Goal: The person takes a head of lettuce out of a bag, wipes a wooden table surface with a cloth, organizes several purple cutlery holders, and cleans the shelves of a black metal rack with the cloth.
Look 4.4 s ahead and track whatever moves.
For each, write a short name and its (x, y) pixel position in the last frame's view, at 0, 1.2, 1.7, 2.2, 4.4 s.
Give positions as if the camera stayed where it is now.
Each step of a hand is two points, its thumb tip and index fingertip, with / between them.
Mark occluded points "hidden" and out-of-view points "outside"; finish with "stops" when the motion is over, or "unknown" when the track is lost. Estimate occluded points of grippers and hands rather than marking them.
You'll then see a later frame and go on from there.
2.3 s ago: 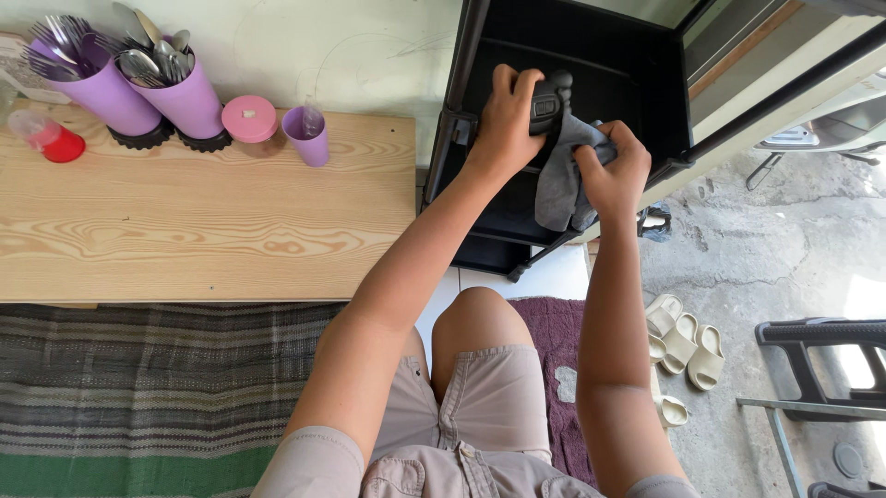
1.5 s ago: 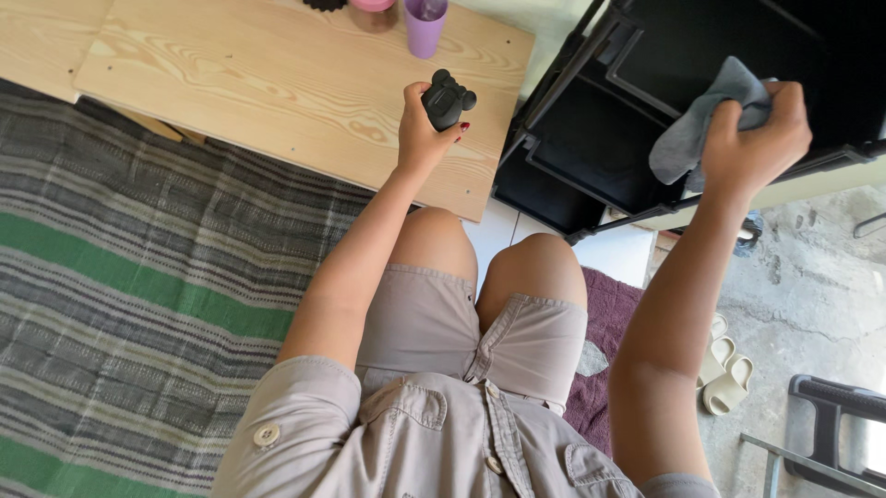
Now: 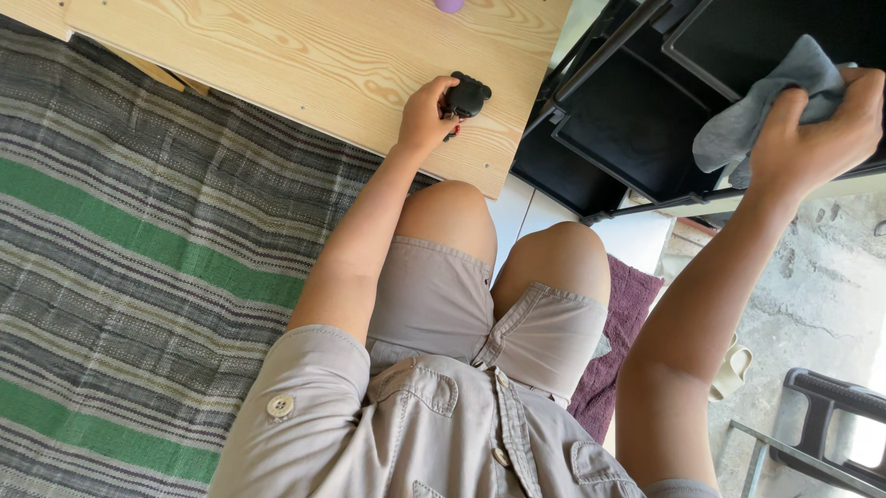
gray-blue cloth: (764, 111) (817, 58) (754, 27) (753, 10) outside
right hand: (805, 117)/(823, 101) (836, 54)/(879, 14) (745, 55)/(739, 31) outside (716, 11)/outside

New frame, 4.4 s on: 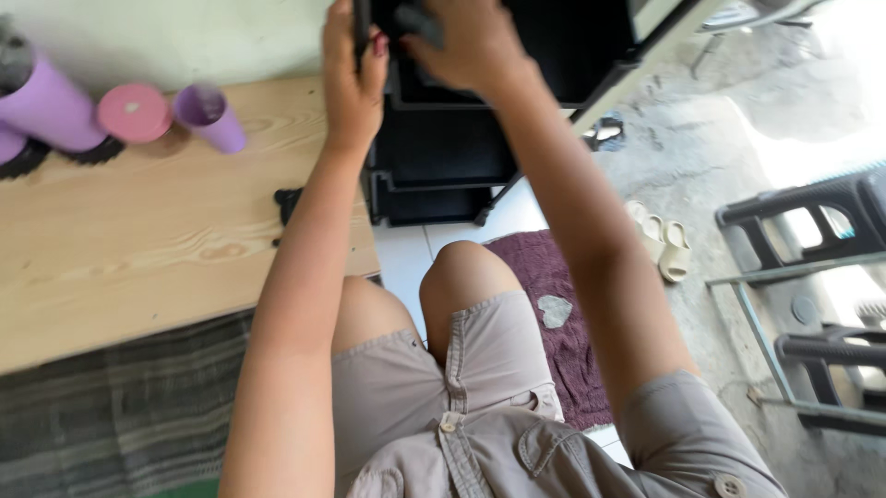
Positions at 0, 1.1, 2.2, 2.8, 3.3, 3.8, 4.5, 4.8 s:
gray-blue cloth: (418, 24) outside (548, 40) (449, 70) (590, 215) outside (596, 53) (592, 60)
left hand: (380, 33)/outside (416, 55)/(372, 41) (418, 48)/(374, 26) (407, 51)/(369, 13) (411, 48)/(377, 31) (414, 50)/(380, 49) (409, 50)/(374, 46) (412, 48)/(377, 39)
right hand: (418, 46)/(427, 15) (523, 29)/(537, 7) (504, 68)/(530, 76) (446, 86)/(452, 84) (659, 197)/(637, 169) outside (642, 52)/(644, 48) (629, 73)/(633, 66)

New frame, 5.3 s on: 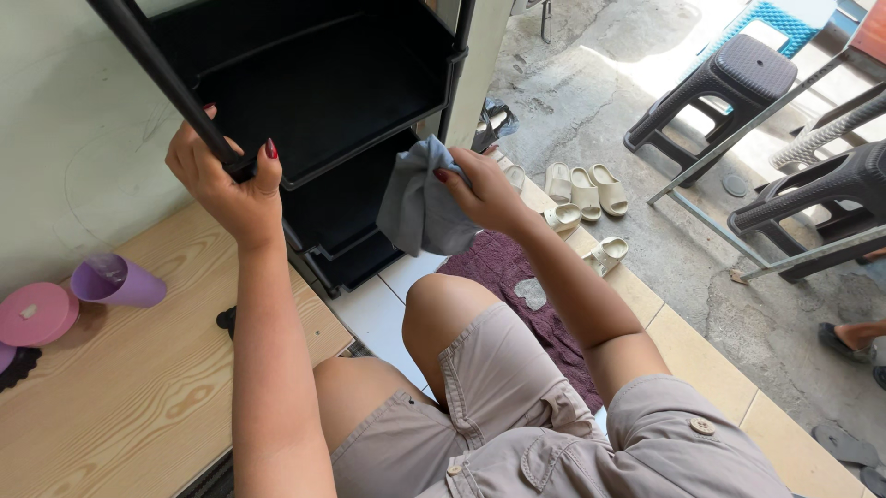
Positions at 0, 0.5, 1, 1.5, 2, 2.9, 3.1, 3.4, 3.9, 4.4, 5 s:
gray-blue cloth: (422, 201) (321, 74) (257, 95) (295, 55) (302, 139) (309, 139) (369, 147) (405, 155) (409, 168) (481, 222) (591, 165)
black bear-shaped case: (227, 321) (227, 321) (227, 321) (227, 321) (227, 321) (227, 321) (227, 321) (227, 321) (251, 322) (370, 186) (346, 89)
left hand: (275, 138)/(235, 129) (273, 141)/(244, 149) (258, 146)/(247, 154) (245, 139)/(252, 150) (243, 140)/(239, 127) (241, 140)/(236, 138) (252, 138)/(255, 167) (250, 244)/(205, 218) (283, 322)/(237, 308) (379, 222)/(365, 143) (349, 124)/(326, 74)
right hand: (444, 172)/(441, 162) (319, 91)/(319, 15) (285, 126)/(246, 106) (306, 75)/(288, 22) (234, 120)/(204, 91) (336, 152)/(333, 136) (394, 148)/(392, 134) (444, 185)/(430, 175) (451, 195)/(438, 187) (510, 205)/(501, 195) (611, 160)/(605, 159)

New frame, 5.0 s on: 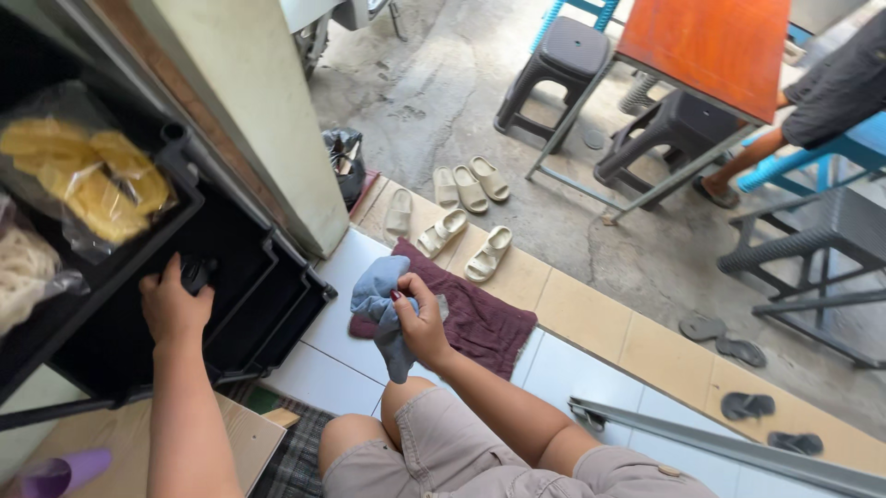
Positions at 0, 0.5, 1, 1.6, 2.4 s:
gray-blue cloth: (383, 304) (440, 341) outside outside outside
black bear-shaped case: (195, 274) (186, 290) (186, 290) hidden hidden
left hand: (211, 289)/(175, 257) (340, 367)/(351, 383) outside outside outside
right hand: (396, 297)/(393, 295) (440, 355)/(457, 345) outside outside outside

